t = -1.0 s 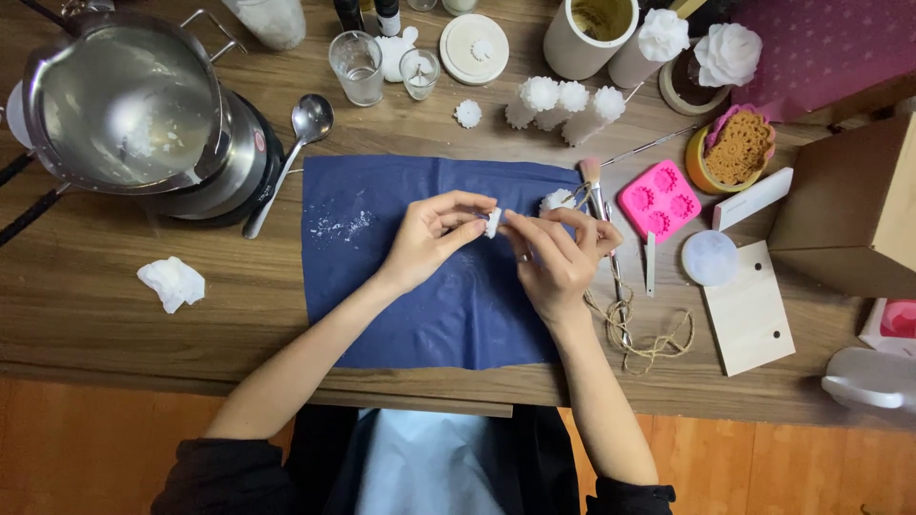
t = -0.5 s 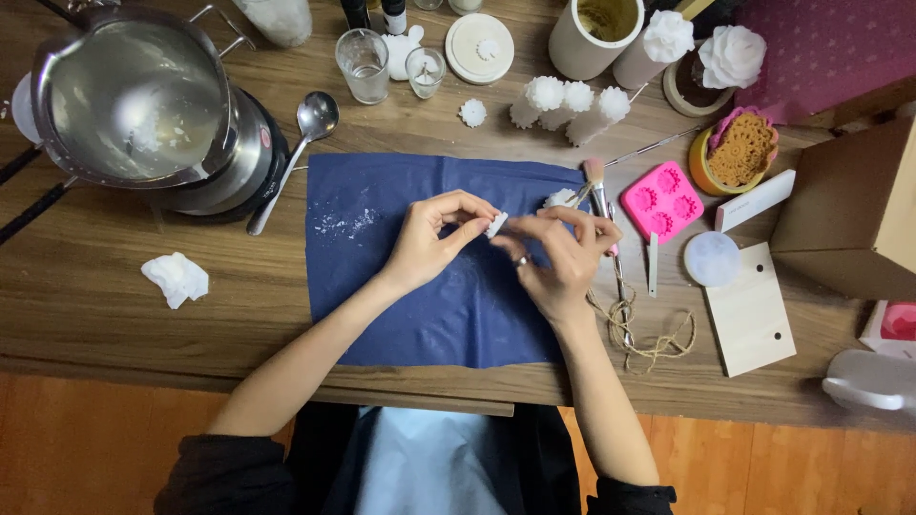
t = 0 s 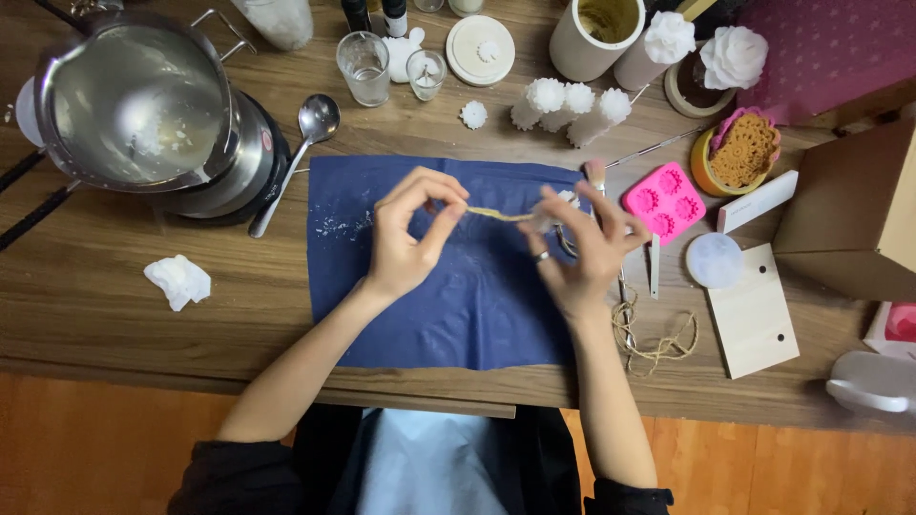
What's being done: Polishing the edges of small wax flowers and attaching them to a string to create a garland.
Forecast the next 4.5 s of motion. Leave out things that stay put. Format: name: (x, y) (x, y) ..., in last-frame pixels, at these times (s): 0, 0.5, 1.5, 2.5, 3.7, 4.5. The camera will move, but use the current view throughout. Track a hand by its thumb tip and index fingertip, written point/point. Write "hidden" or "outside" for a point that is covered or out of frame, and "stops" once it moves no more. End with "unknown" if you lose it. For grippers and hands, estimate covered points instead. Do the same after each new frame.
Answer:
jute twine string: (624, 316) (626, 318) (630, 320) (667, 330) (625, 326) (618, 319)
small white wax flower: (544, 217) (556, 205) stops
small white wax flower: (474, 114) (474, 114) (474, 114) (482, 206) (490, 216) (491, 232)
left hand: (465, 200)/(463, 208) (436, 185)/(436, 194) (495, 231)/(494, 234) (469, 204)/(479, 200) (485, 222)/(491, 208) (488, 226)/(490, 223)
right hand: (532, 220)/(544, 207) (538, 204)/(569, 187) (514, 246)/(503, 240) (560, 244)/(537, 227) (515, 229)/(506, 219) (484, 253)/(499, 216)

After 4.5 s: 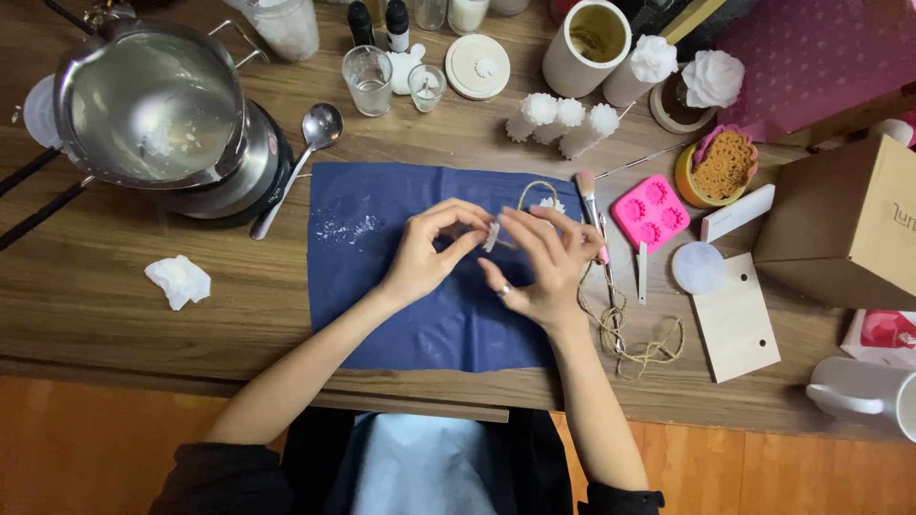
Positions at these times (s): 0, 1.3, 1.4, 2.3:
jute twine string: (611, 319) (626, 320) (630, 321) (658, 357)
small white wax flower: (491, 235) (551, 209) (552, 210) hidden
left hand: (487, 231)/(490, 228) (436, 196)/(439, 205) (449, 207)/(449, 215) (810, 265)/(802, 274)
right hand: (484, 255)/(499, 220) (505, 230)/(553, 192) (500, 228)/(554, 175) (642, 246)/(670, 220)

